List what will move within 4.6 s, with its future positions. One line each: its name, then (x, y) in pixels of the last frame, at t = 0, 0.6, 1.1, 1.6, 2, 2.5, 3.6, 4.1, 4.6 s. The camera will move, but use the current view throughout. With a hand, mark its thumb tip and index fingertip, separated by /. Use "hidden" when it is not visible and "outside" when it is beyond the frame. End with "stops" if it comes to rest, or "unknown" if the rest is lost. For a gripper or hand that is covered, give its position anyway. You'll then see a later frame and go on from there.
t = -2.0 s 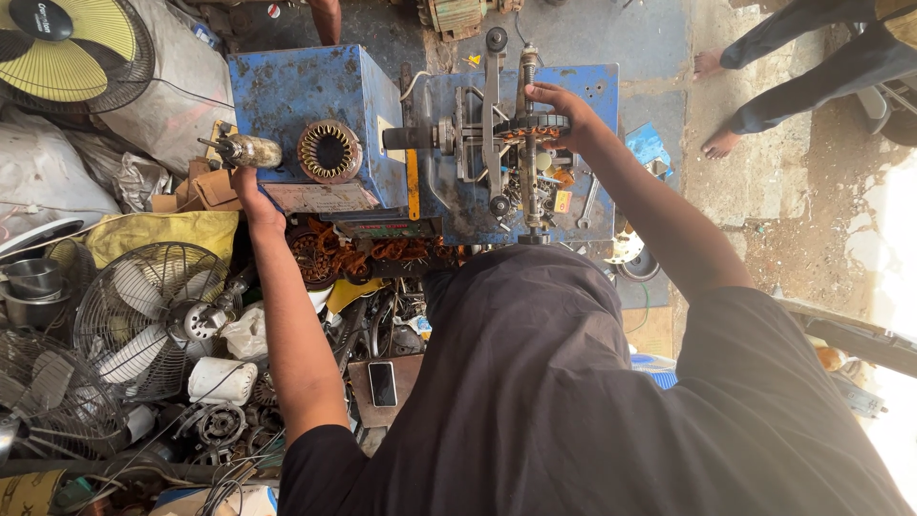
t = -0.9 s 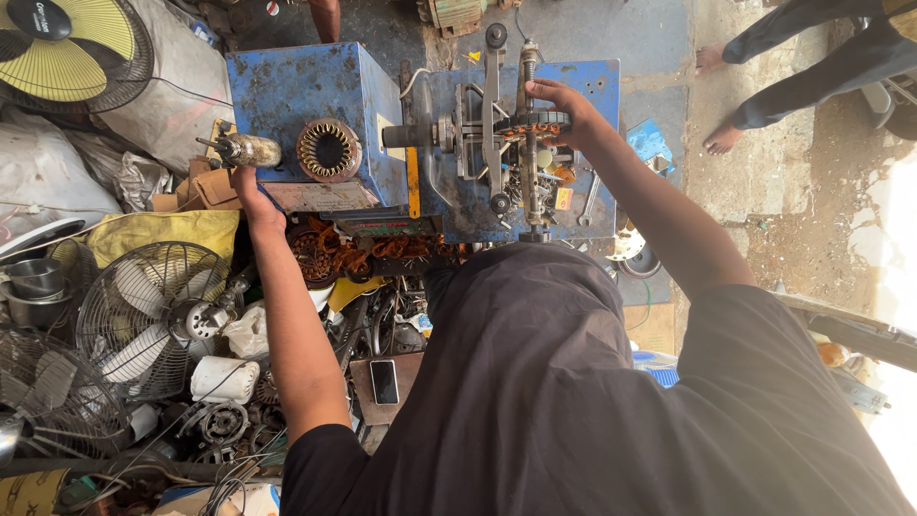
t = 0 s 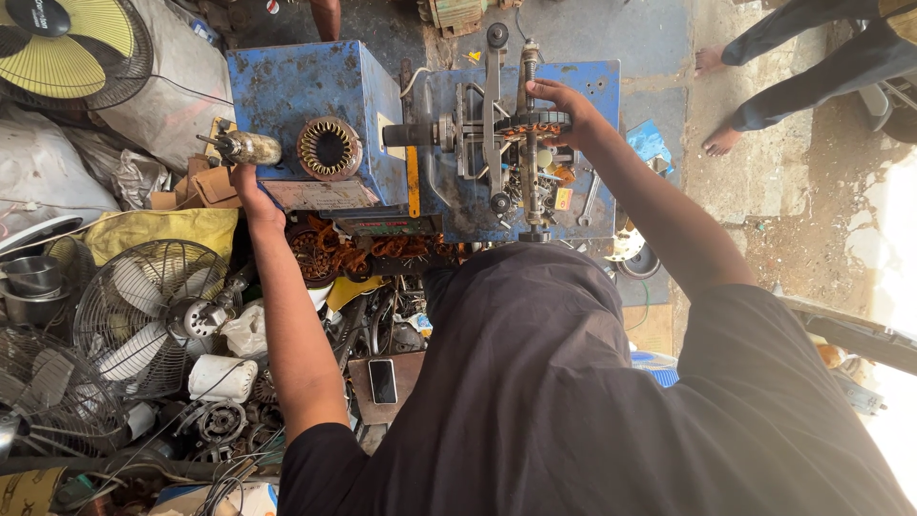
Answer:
copper-wound fan stator on shaft: (532, 123) (536, 121) (533, 120) (540, 122) (546, 124) (544, 106) (539, 112) (545, 113) (548, 106)
left hand: (248, 156)/(258, 144) (251, 158)/(254, 144) (280, 233)/(265, 225) (578, 87)/(578, 64) (535, 49)/(545, 42) (529, 88)/(526, 85) (538, 134)/(533, 118) (535, 165)/(540, 148) (534, 163)/(538, 149)
right hand: (528, 84)/(535, 82) (553, 124)/(578, 99) (517, 150)/(551, 103) (534, 131)/(553, 111) (547, 133)/(583, 91) (553, 103)/(562, 82) (553, 94)/(545, 106) (565, 111)/(572, 98) (561, 130)/(571, 107)

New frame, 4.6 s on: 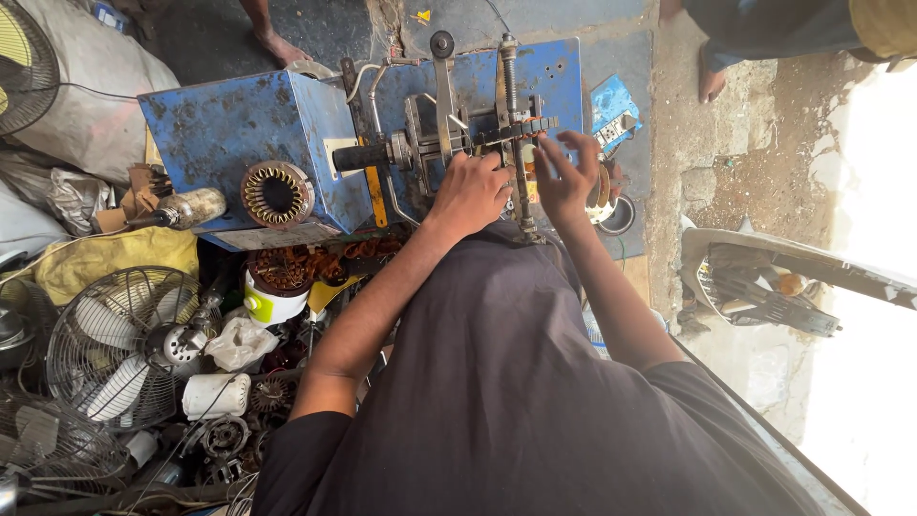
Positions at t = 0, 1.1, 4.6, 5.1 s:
copper-wound fan stator on shaft: (517, 129) (523, 132) (486, 136) (482, 140)
left hand: (509, 190)/(511, 174) (495, 119)/(484, 120) unknown
right hand: (534, 151)/(542, 132) (502, 179)/(508, 150) (512, 122)/(491, 126) (504, 128)/(485, 129)

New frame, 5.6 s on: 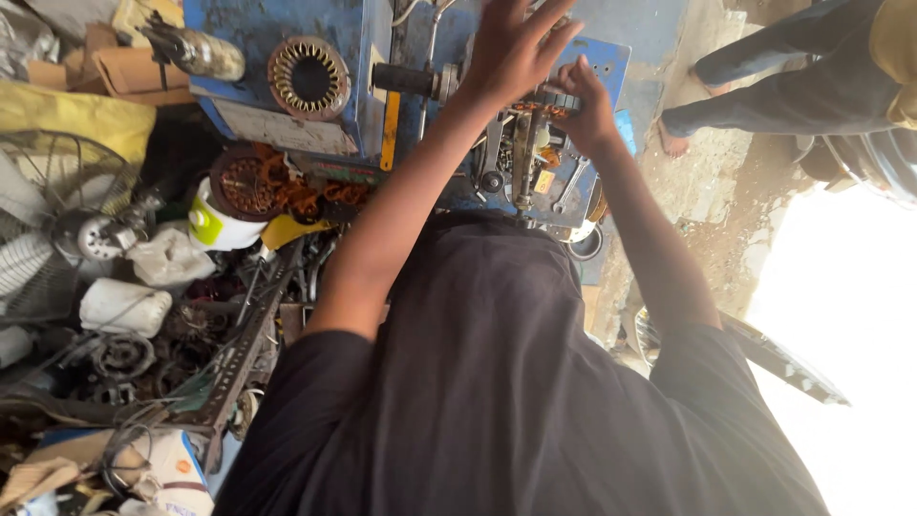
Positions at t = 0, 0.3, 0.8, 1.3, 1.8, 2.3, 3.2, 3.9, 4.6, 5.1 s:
copper-wound fan stator on shaft: (540, 102) (545, 98) (543, 107) (542, 99) (532, 100) (529, 101) (544, 105) (529, 72) (548, 102) (549, 99)
right hand: (585, 60)/(562, 77) (583, 51)/(564, 75) (558, 52)/(563, 51) (540, 58)/(554, 49) (531, 66)/(545, 55) (531, 67)/(546, 46) (546, 69)/(556, 52) (543, 34)/(551, 19) (555, 62)/(560, 45) (554, 57)/(563, 42)

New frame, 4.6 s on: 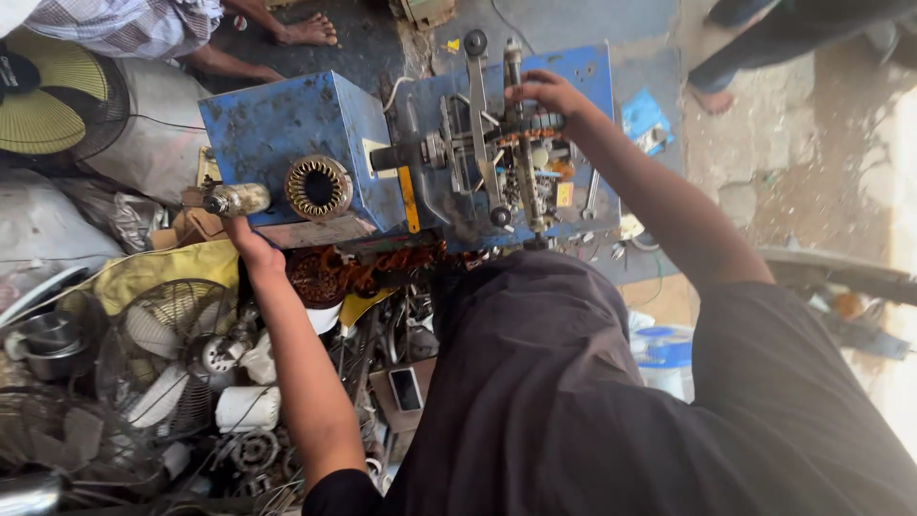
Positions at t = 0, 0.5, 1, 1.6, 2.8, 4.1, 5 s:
copper-wound fan stator on shaft: (523, 129) (523, 126) (523, 125) (523, 126) (521, 121) (505, 106) (509, 111)
left hand: (231, 201)/(226, 185) (235, 204)/(227, 188) (235, 205)/(234, 187) (236, 204)/(240, 187) (233, 199)/(239, 185) (230, 182)/(241, 170) (227, 181)/(238, 165)
right hand: (511, 96)/(515, 79) (510, 93)/(516, 75) (509, 92)/(515, 76) (509, 93)/(515, 78) (507, 89)/(516, 74) (497, 77)/(501, 72) (495, 76)/(501, 71)

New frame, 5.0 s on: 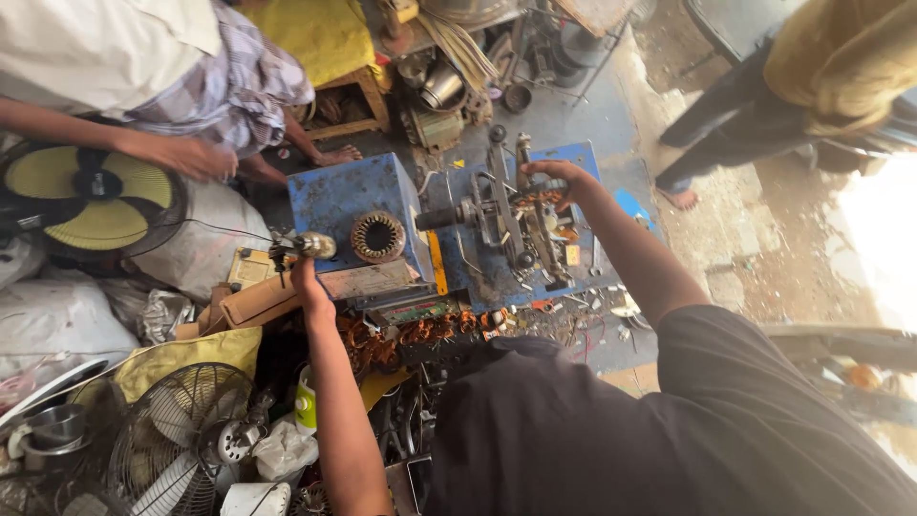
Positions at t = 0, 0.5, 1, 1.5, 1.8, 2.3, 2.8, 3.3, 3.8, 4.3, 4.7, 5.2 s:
copper-wound fan stator on shaft: (537, 195) (536, 194) (533, 202) (534, 209) (534, 212) stops
left hand: (306, 251)/(313, 240) (308, 258)/(313, 247) (311, 266)/(315, 256) (314, 266)/(321, 258) (308, 266)/(315, 258) (301, 271)/(311, 262) (297, 273)/(302, 264) (295, 273)/(301, 263) (292, 274)/(301, 266) (288, 274)/(288, 265) (289, 273)/(283, 263) (287, 263)/(286, 250)
right hand: (527, 168)/(528, 167) (525, 169)/(528, 166) (523, 178)/(525, 174) stops

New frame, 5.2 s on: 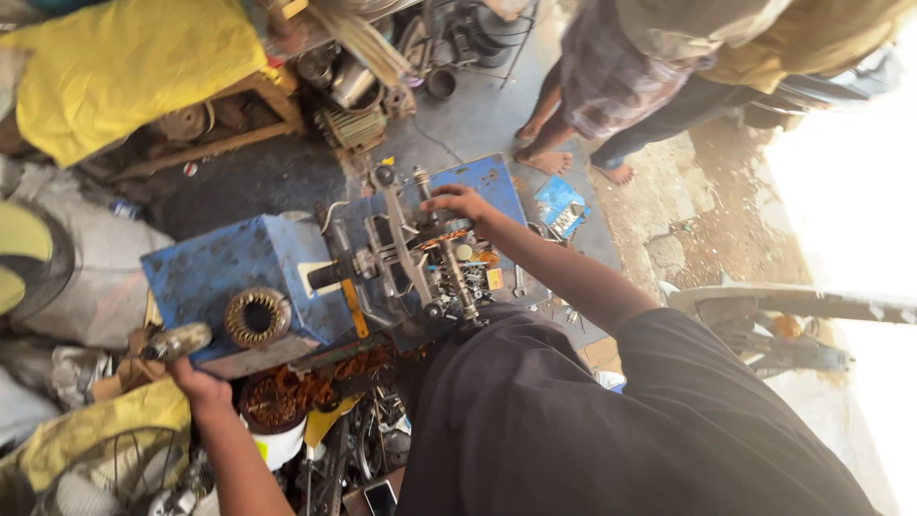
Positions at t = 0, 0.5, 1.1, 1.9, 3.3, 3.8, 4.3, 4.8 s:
copper-wound fan stator on shaft: (440, 234) (440, 234) (442, 233) (442, 235) (447, 237) (443, 232) (459, 234) (451, 223)
left hand: (174, 341)/(175, 321) (175, 340)/(181, 318) (176, 339)/(183, 317) (170, 341)/(176, 322) (183, 350)/(187, 336) (201, 396)/(173, 407) (453, 213)/(454, 193) (455, 323)/(453, 300)
right hand: (430, 208)/(432, 194) (429, 206)/(431, 193) (430, 208)/(433, 195) (427, 209)/(430, 196) (460, 196)/(465, 191) (447, 247)/(463, 236) (442, 257)/(463, 224) (467, 224)/(471, 204)

